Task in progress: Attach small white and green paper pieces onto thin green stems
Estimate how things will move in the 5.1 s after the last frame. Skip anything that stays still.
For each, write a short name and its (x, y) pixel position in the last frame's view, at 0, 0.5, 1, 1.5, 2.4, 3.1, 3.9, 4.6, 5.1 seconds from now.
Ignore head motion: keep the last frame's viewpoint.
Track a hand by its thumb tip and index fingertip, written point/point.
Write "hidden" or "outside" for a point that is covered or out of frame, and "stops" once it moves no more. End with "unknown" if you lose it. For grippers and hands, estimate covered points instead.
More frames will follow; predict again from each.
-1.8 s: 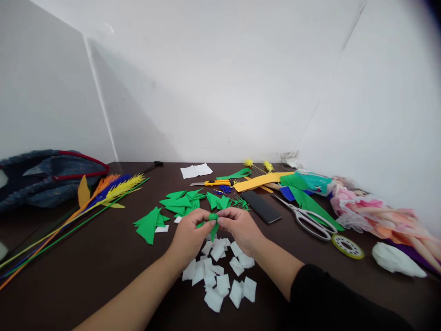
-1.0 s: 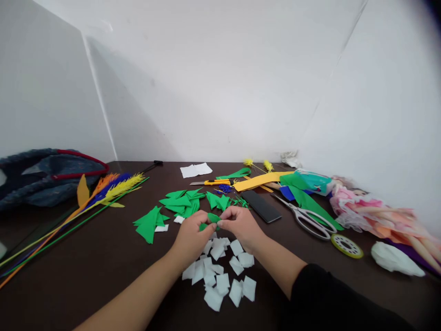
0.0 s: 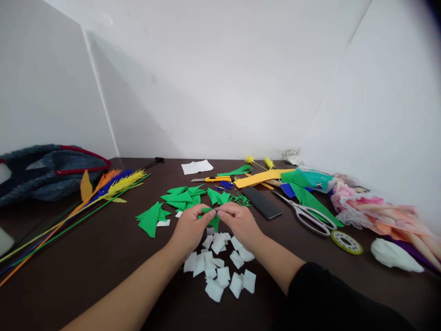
left hand: (214, 210)/(214, 218) (215, 215)/(217, 219) (217, 217)/(215, 223) (218, 217)/(214, 225) (213, 210)/(215, 214) (214, 219)/(215, 220) (215, 224)/(215, 225) (210, 224)/(210, 224) (210, 223)/(208, 224)
right hand: (219, 213)/(213, 213) (219, 215)/(211, 213) (222, 216)/(217, 217) (221, 221)/(220, 220) (220, 216)/(214, 215) (219, 217)/(218, 219) (220, 221)/(217, 222) (218, 222)/(215, 220) (216, 222)/(214, 223)

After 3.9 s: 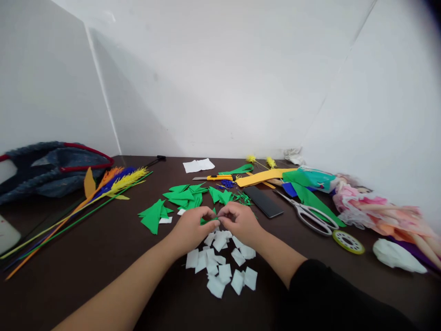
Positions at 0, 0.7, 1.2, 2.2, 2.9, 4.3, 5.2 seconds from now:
left hand: (216, 222)/(217, 223) (212, 221)/(212, 222) (212, 221)/(210, 222) (217, 225)/(215, 226) (217, 226)/(215, 223) (218, 223)/(215, 230) (219, 223)/(217, 237)

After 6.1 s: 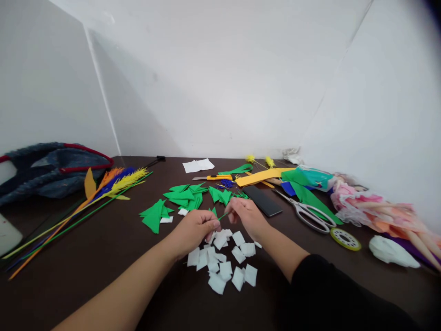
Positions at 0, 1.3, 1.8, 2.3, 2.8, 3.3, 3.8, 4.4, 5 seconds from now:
green paper triangle rolled into a thin spike: (223, 216) (220, 219) (221, 219) (221, 221) (226, 219) (226, 219) (232, 217) (223, 216) (222, 217)
right hand: (229, 200)/(225, 216) (223, 222)/(219, 217) (222, 212)/(236, 224) (221, 216)/(224, 219) (224, 208)/(232, 220) (226, 213)/(232, 217) (231, 204)/(242, 215) (226, 214)/(225, 213) (224, 208)/(231, 221)

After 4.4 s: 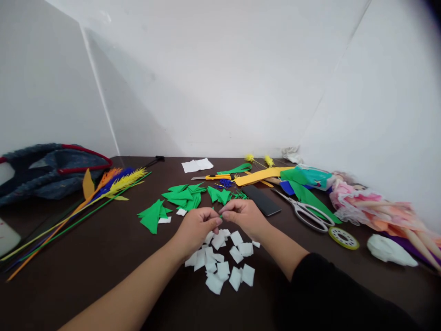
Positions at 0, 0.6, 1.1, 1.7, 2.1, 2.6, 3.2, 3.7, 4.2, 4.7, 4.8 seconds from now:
left hand: (220, 219)/(219, 228) (218, 221)/(217, 230) (216, 220)/(215, 230) (215, 222)/(211, 230) (216, 219)/(214, 228) (218, 220)/(215, 228) (219, 220)/(211, 226) (214, 215)/(214, 211) (213, 218)/(212, 225) (216, 221)/(211, 229) (216, 223)/(211, 230)
right hand: (224, 214)/(222, 214) (221, 208)/(229, 221) (220, 214)/(221, 218) (218, 212)/(222, 221) (224, 208)/(221, 211) (223, 207)/(227, 219) (224, 206)/(230, 220) (225, 203)/(231, 218) (220, 214)/(217, 208) (221, 208)/(226, 219) (222, 208)/(227, 220)

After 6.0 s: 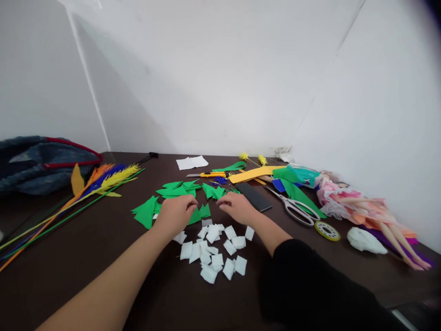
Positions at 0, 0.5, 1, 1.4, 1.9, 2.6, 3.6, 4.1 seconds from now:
green paper triangle: (205, 211) (205, 211) (207, 211) (213, 204) (206, 208) (201, 201) (198, 200) (192, 213)
left hand: (194, 206)/(196, 209) (193, 220)/(193, 220) (197, 217)/(204, 217) (194, 214)/(198, 214) (205, 205)/(204, 210) (197, 201)/(196, 205) (196, 202)/(193, 205) (188, 208)/(195, 210)
right hand: (222, 205)/(218, 205) (214, 212)/(212, 215) (210, 214)/(212, 209) (220, 203)/(222, 204) (213, 203)/(213, 199) (208, 222)/(204, 223) (207, 225)/(204, 227) (209, 228)/(205, 230)

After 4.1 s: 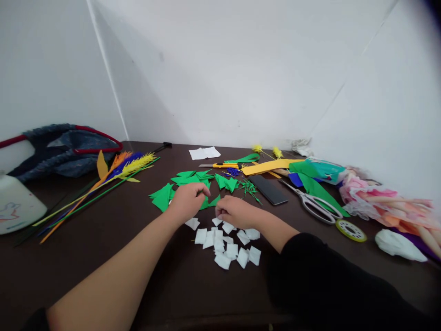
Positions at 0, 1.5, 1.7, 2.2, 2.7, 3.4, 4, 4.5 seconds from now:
green paper triangle: (206, 200) (221, 208) stops
small white paper square: hidden (221, 202) (220, 202) (220, 203) (213, 220) stops
left hand: (202, 196)/(208, 198) (221, 202)/(221, 207) (221, 202)/(220, 209) (220, 203)/(217, 210) (221, 201)/(218, 206) (223, 196)/(221, 206) (225, 200)/(219, 207) (222, 193)/(224, 201)
right hand: (222, 217)/(218, 218) (224, 206)/(224, 201) (224, 206)/(223, 202) (228, 202)/(225, 202) (229, 197)/(229, 196) (224, 200)/(223, 202) (222, 203)/(228, 198) (223, 197)/(220, 196)

